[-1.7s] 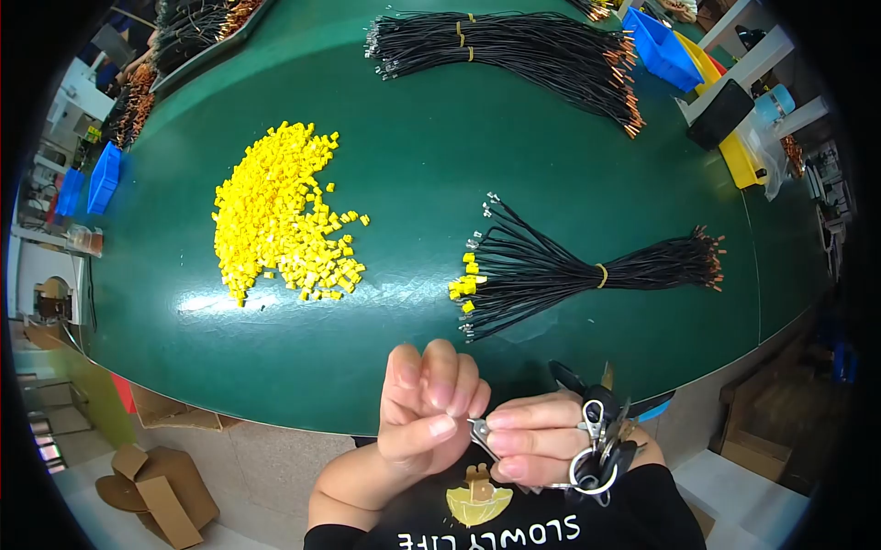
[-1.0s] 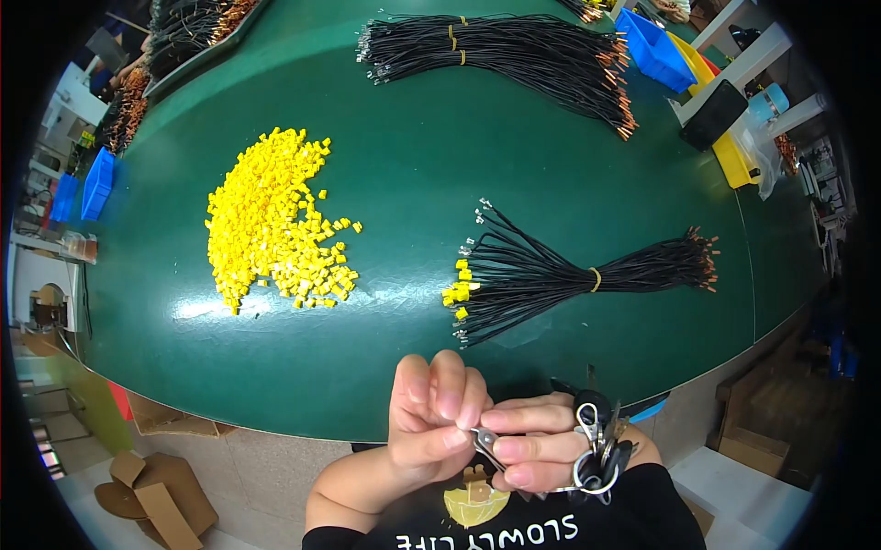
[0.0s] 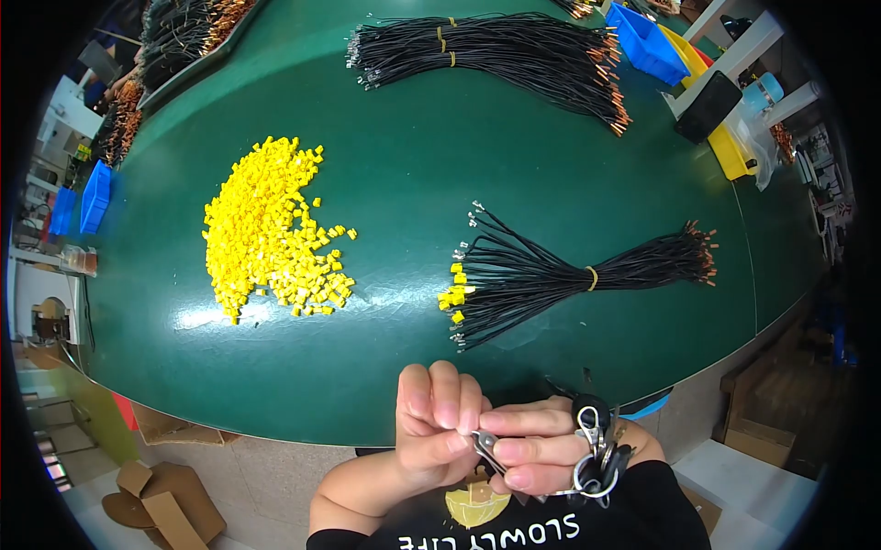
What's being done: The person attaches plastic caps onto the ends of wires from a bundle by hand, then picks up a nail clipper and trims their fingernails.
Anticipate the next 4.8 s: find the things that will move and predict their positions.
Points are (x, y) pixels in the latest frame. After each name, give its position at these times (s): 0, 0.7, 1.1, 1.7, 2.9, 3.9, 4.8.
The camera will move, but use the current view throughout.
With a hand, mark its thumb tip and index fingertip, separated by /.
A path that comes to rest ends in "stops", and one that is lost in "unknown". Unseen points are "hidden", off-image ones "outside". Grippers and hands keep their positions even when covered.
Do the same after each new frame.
nail clipper on a key ring with keys: (567, 450) (573, 453) (577, 455) (578, 456) (587, 459) (590, 451) (589, 447)
left hand: (465, 444)/(413, 412) (474, 448)/(420, 411) (483, 446)/(429, 410) (481, 447)/(435, 421) (496, 449)/(450, 425) (492, 442)/(448, 422) (489, 443)/(440, 417)
right hand: (492, 471)/(501, 478) (496, 469)/(507, 481) (503, 474)/(514, 478) (503, 470)/(513, 480) (510, 469)/(520, 476) (510, 464)/(524, 471) (512, 461)/(530, 470)

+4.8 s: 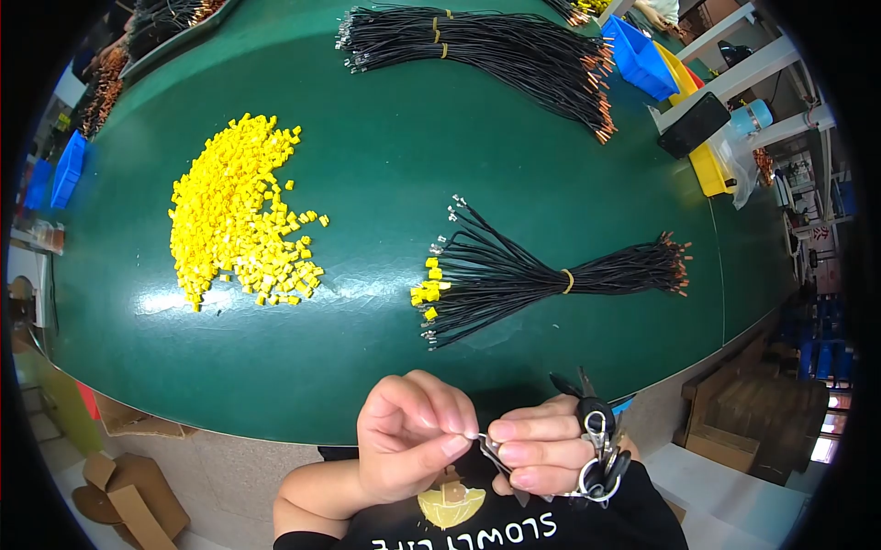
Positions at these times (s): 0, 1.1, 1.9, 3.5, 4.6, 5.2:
left hand: (469, 447)/(418, 420) (471, 446)/(435, 428) (471, 438)/(446, 426) (460, 433)/(448, 425) (456, 430)/(449, 424) (445, 424)/(428, 429)

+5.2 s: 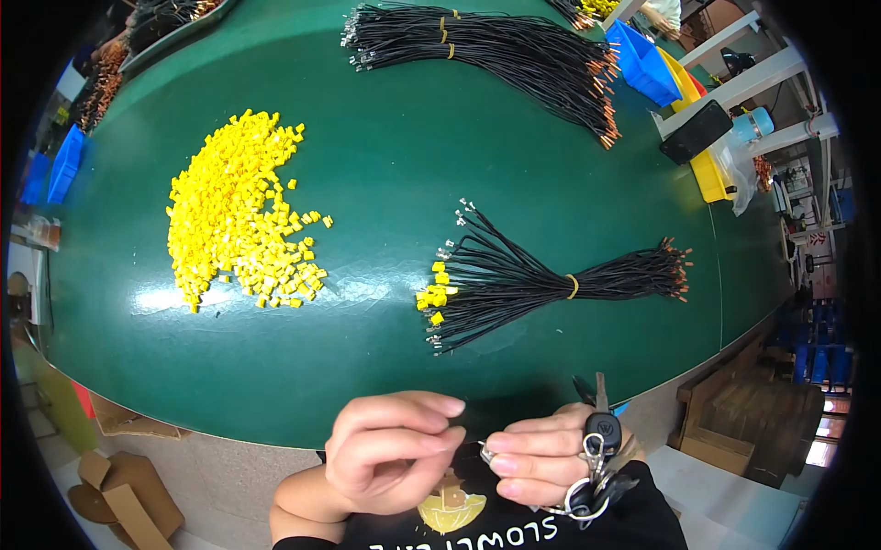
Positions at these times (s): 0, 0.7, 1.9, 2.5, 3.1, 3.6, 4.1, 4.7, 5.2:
nail clipper on a key ring with keys: (571, 467) (565, 460) hidden (564, 461) (568, 468) (579, 378) (519, 370) (505, 370) (499, 369)

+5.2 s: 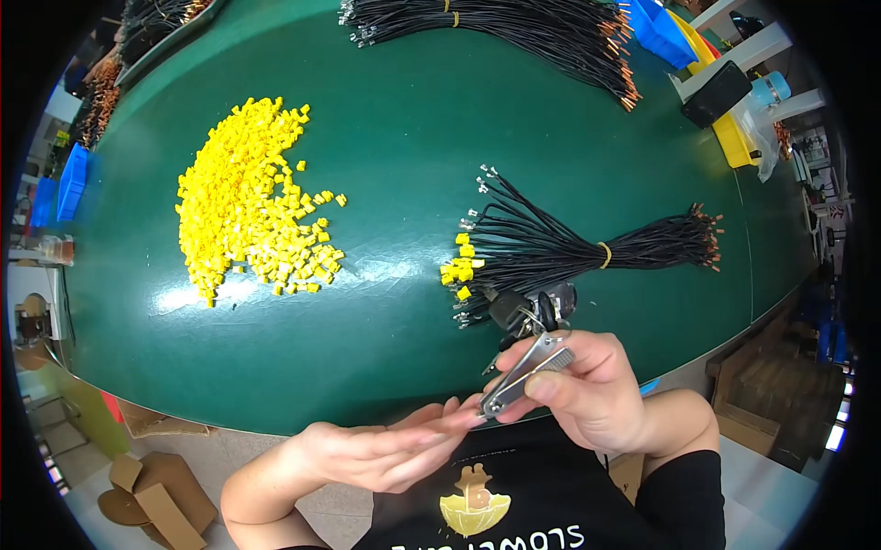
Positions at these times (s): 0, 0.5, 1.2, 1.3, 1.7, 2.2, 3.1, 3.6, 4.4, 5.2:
nail clipper on a key ring with keys: (533, 348) (524, 349) (519, 343) (520, 342) (573, 330) (589, 368) (584, 438) (557, 443) (563, 447) (572, 450)
left hand: (421, 421)/(449, 407) (412, 416)/(442, 407) (410, 410)/(439, 402) (411, 410)/(439, 400) (435, 418)/(462, 401) (452, 425)/(474, 411) (416, 434)/(388, 376) (441, 460)/(412, 396) (448, 461)/(425, 401) (464, 456)/(445, 405)
right hand: (532, 379)/(501, 361) (525, 373)/(496, 367) (521, 358)/(494, 358) (522, 358)/(495, 358) (577, 361)/(552, 337) (532, 453)/(552, 383) (493, 487)/(516, 486) (498, 489)/(487, 496) (506, 488)/(493, 501) (500, 483)/(505, 489)

